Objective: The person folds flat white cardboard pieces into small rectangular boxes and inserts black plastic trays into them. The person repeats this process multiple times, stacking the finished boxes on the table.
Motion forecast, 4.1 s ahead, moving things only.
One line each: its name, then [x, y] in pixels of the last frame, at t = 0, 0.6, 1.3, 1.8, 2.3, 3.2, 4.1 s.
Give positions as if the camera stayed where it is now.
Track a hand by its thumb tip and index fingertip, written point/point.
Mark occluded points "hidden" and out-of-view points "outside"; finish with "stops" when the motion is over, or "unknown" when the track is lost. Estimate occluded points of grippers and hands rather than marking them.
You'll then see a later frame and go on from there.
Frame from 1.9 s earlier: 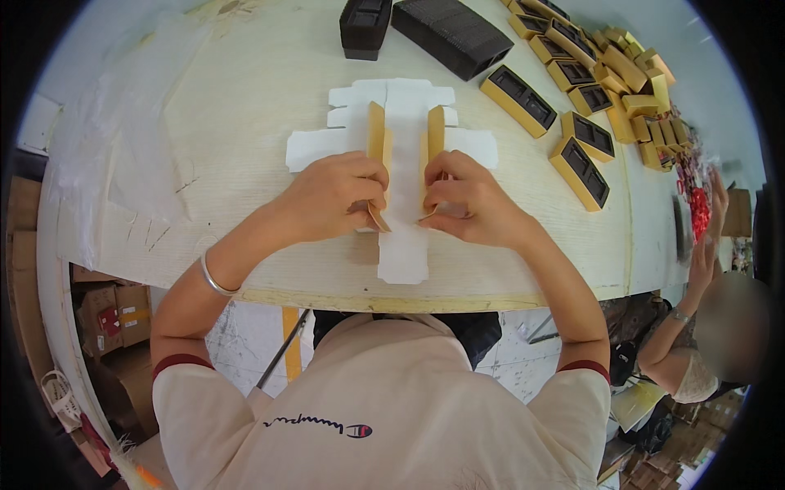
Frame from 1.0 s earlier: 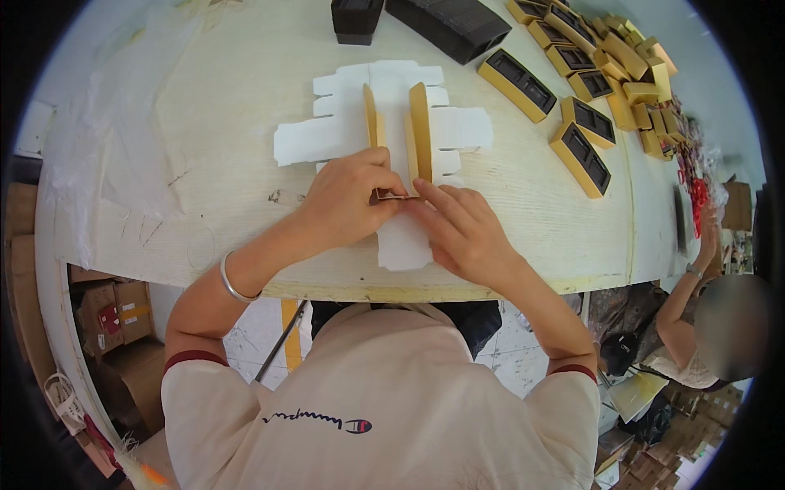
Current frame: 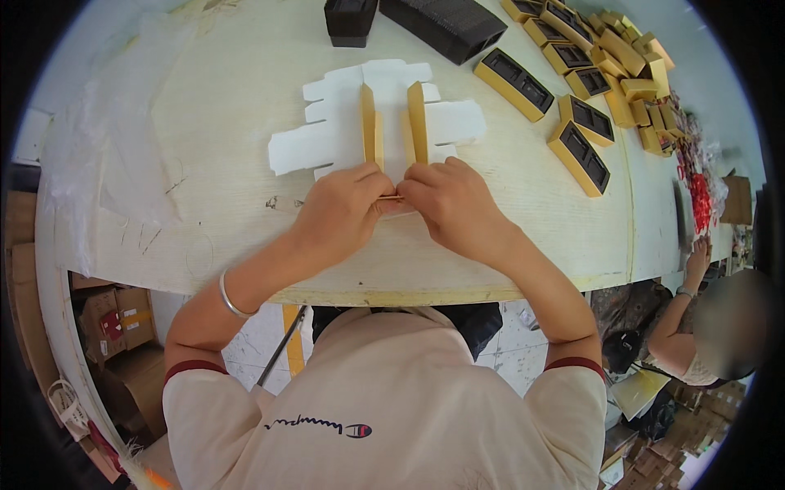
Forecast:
gold and white cardboard box: [395, 149] [391, 163] [403, 163] [380, 152] [371, 160] [375, 154] [376, 169]
left hand: [389, 202]/[382, 197] [368, 202]/[378, 145] [364, 200]/[390, 154] [379, 218]/[384, 196] [379, 212]/[376, 207] [374, 216]/[368, 206] [332, 151]/[353, 134]
right hand: [422, 207]/[406, 196] [429, 204]/[416, 158] [456, 195]/[439, 168] [419, 197]/[418, 187] [424, 256]/[399, 219] [408, 216]/[396, 209] [421, 193]/[400, 167]

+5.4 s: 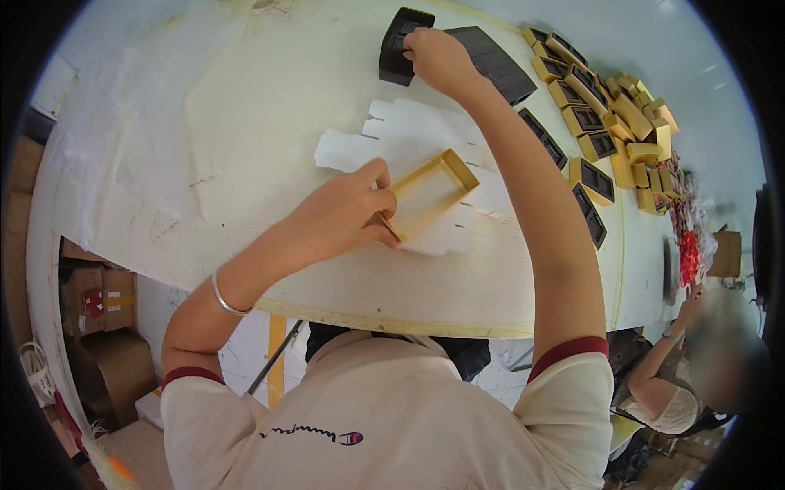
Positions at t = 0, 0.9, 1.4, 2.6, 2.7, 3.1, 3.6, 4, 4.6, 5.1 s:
gold and white cardboard box: [426, 196] [426, 215] [426, 215] [434, 208] [434, 207] [440, 211] [557, 239] [581, 226] stops
black plastic tray: [406, 37] [501, 197] [477, 223] [441, 202] [441, 201] [450, 205] [562, 232] [587, 224] stops
flat white cardboard blank with gold back: [411, 147] [411, 147] [411, 147] [411, 147] [411, 147] [411, 147] [411, 147] [430, 184] [427, 201] [419, 185]
left hand: [390, 239]/[378, 222] [424, 224]/[416, 155] [448, 170]/[471, 163] [428, 230]/[442, 163] [439, 235]/[447, 170] [418, 229]/[445, 168] [374, 238]/[394, 173] [377, 244]/[390, 197] [391, 233]/[400, 210] [392, 212]/[384, 208]
right hand: [406, 57]/[412, 52] [584, 183]/[548, 182] [495, 274]/[504, 211] [470, 226]/[455, 203] [465, 233]/[455, 205] [431, 259]/[465, 183] [558, 266]/[572, 232] [467, 255]/[476, 216] [446, 242]/[443, 225] [429, 225]/[438, 219]

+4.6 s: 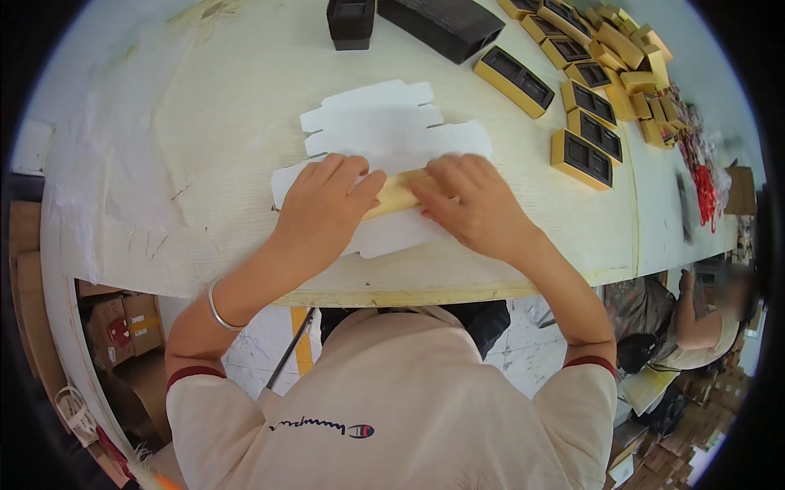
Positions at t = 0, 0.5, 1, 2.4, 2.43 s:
flat white cardboard blank with gold back: [383, 157] [379, 143] [387, 108] [380, 149] [382, 146]
left hand: [370, 201]/[374, 175] [369, 179]/[360, 176] [385, 155]/[381, 119] [366, 196]/[368, 183] [363, 187]/[365, 176]
right hand: [431, 200]/[423, 182] [411, 185]/[420, 177] [385, 215]/[387, 179] [427, 183]/[417, 174] [425, 176]/[415, 168]

